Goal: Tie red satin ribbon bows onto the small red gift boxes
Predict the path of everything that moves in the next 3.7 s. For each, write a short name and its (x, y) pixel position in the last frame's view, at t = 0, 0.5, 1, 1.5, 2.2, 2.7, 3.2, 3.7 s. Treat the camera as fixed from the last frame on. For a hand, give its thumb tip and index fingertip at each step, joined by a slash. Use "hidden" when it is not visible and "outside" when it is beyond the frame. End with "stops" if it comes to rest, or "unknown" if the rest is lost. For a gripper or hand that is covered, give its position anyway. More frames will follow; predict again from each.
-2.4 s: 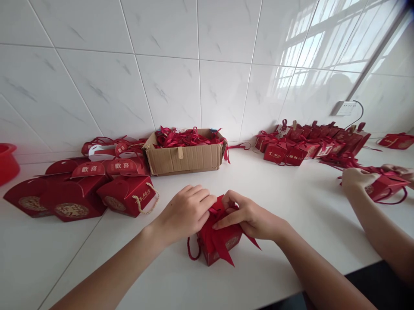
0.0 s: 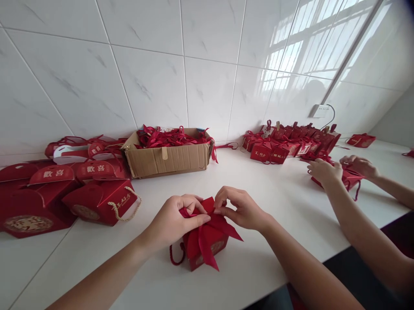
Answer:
red gift box with red cord handles and bow: (206, 239) (205, 239) (206, 239) (202, 237) (204, 222) (240, 145) stops
red gift box with gold rope handles: (100, 201) (100, 201) (100, 201) (100, 201) (100, 201) (111, 207) (101, 209) (173, 211)
left hand: (209, 215)/(183, 214) (210, 222)/(186, 220) (208, 214)/(189, 222) (210, 218)/(186, 218) (197, 195)/(183, 185) (142, 179)/(123, 170) (120, 199)/(107, 186) (152, 193)/(153, 176)
right hand: (217, 210)/(219, 212) (219, 207)/(220, 209) (218, 206)/(227, 211) (221, 208)/(229, 208) (230, 236)/(211, 187) (244, 185)/(249, 174) (244, 187)/(247, 179) (244, 186)/(247, 179)

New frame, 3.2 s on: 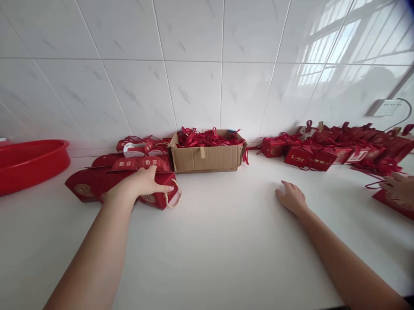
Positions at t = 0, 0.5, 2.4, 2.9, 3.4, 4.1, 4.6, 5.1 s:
red gift box with gold rope handles: (158, 192) (214, 201) (250, 208) (245, 207) (241, 215) (239, 212) (236, 209) (232, 211)
red satin ribbon: hidden hidden (297, 227) (324, 228) (272, 232) (278, 229) (260, 216) (252, 190)
left hand: (173, 186)/(161, 174) (200, 184)/(197, 169) (262, 291)/(269, 296) (249, 198)/(246, 186) (239, 207)/(245, 194) (238, 190)/(239, 196) (224, 170)/(223, 170) (222, 198)/(219, 193)
right hand: (279, 189)/(282, 182) (278, 189)/(281, 182) (289, 178)/(281, 179) (312, 140)/(307, 156) (258, 196)/(274, 208) (252, 192)/(258, 205) (237, 177)/(236, 186) (329, 135)/(310, 144)

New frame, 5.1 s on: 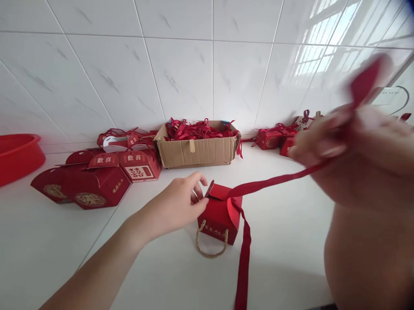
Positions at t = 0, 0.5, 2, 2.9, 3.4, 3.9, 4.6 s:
red gift box with gold rope handles: (220, 214) (218, 219) (217, 220) (221, 223) stops
red satin ribbon: (241, 193) (243, 225) (244, 216) (234, 204) (232, 200) (224, 198) (222, 202)
left hand: (210, 199)/(207, 192) (200, 193)/(205, 184) (213, 193)/(208, 196) (212, 198)/(190, 201) (182, 187)/(167, 191) (143, 162)/(141, 162) (172, 129)/(177, 146)
right hand: (344, 120)/(315, 132) (217, 196)/(222, 203) (245, 211)/(246, 205) (249, 206)/(264, 221) (297, 199)/(303, 219) (315, 184)/(303, 185) (300, 128)/(291, 134)

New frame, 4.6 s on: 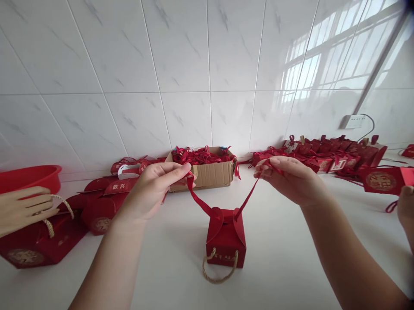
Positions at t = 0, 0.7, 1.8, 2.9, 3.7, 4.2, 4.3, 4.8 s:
red satin ribbon: (223, 214) (217, 204) (217, 205) (216, 173) (215, 186) (219, 176) (217, 178) (219, 223)
left hand: (189, 165)/(192, 175) (187, 167)/(196, 159) (201, 163)/(197, 151) (215, 167)/(200, 155) (213, 170)/(209, 165) (208, 165)/(209, 156) (203, 168)/(202, 155) (153, 227)/(158, 221)
right hand: (271, 160)/(265, 165) (245, 160)/(233, 152) (241, 160)/(236, 151) (228, 168)/(221, 155) (229, 179)/(214, 186) (234, 177)/(222, 176) (242, 175)/(233, 178) (297, 230)/(291, 234)

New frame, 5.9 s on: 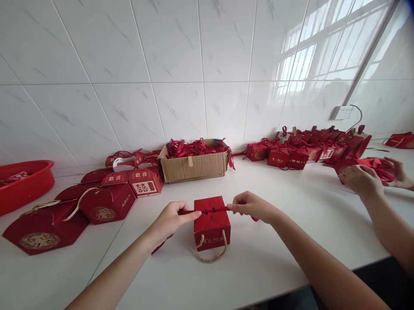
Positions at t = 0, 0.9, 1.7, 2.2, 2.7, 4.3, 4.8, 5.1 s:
red gift box with gold rope handles: (212, 223) (212, 223) (212, 223) (212, 223) (212, 223) (208, 234) (208, 237) (211, 238)
red satin ribbon: (210, 210) (220, 201) (210, 204) (210, 207) (205, 205) (208, 212) (212, 216) (210, 222)
left hand: (202, 211)/(185, 218) (218, 202)/(215, 205) (202, 199)/(200, 191) (195, 208)/(190, 216) (203, 195)/(205, 201) (201, 208)/(204, 208) (208, 215)/(210, 210) (204, 214)/(208, 216)
right hand: (227, 206)/(237, 214) (229, 200)/(228, 204) (210, 203)/(213, 211) (212, 203)/(213, 213) (209, 210)/(214, 217) (210, 207)/(210, 221) (209, 206)/(206, 219) (223, 219)/(219, 219)

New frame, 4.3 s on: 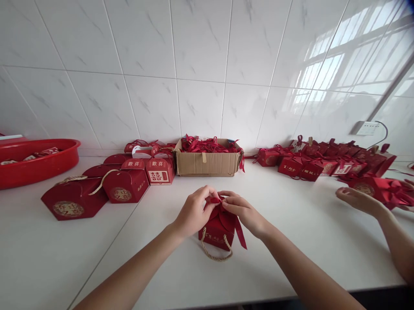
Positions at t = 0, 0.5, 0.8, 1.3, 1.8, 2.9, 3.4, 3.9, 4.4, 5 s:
red gift box with gold rope handles: (219, 226) (219, 228) (221, 230) (222, 233) (221, 233) (217, 237) stops
red satin ribbon: (221, 206) (225, 210) (222, 215) (220, 211) (213, 213) (214, 227) (215, 225) (214, 226) (214, 225) (223, 224)
left hand: (215, 200)/(218, 201) (221, 209)/(223, 204) (217, 207)/(220, 209) (213, 207)/(220, 211) (206, 207)/(218, 208) (208, 222)/(211, 221) (211, 216)/(212, 222) (206, 219)/(210, 226) (211, 212)/(211, 220) (225, 219)/(212, 219)
right hand: (224, 201)/(222, 214) (224, 200)/(219, 211) (235, 214)/(231, 214) (229, 206)/(223, 202) (233, 217)/(212, 207) (234, 224)/(211, 234) (235, 225)/(213, 235) (237, 224)/(214, 235) (233, 228)/(213, 236) (235, 219)/(226, 224)

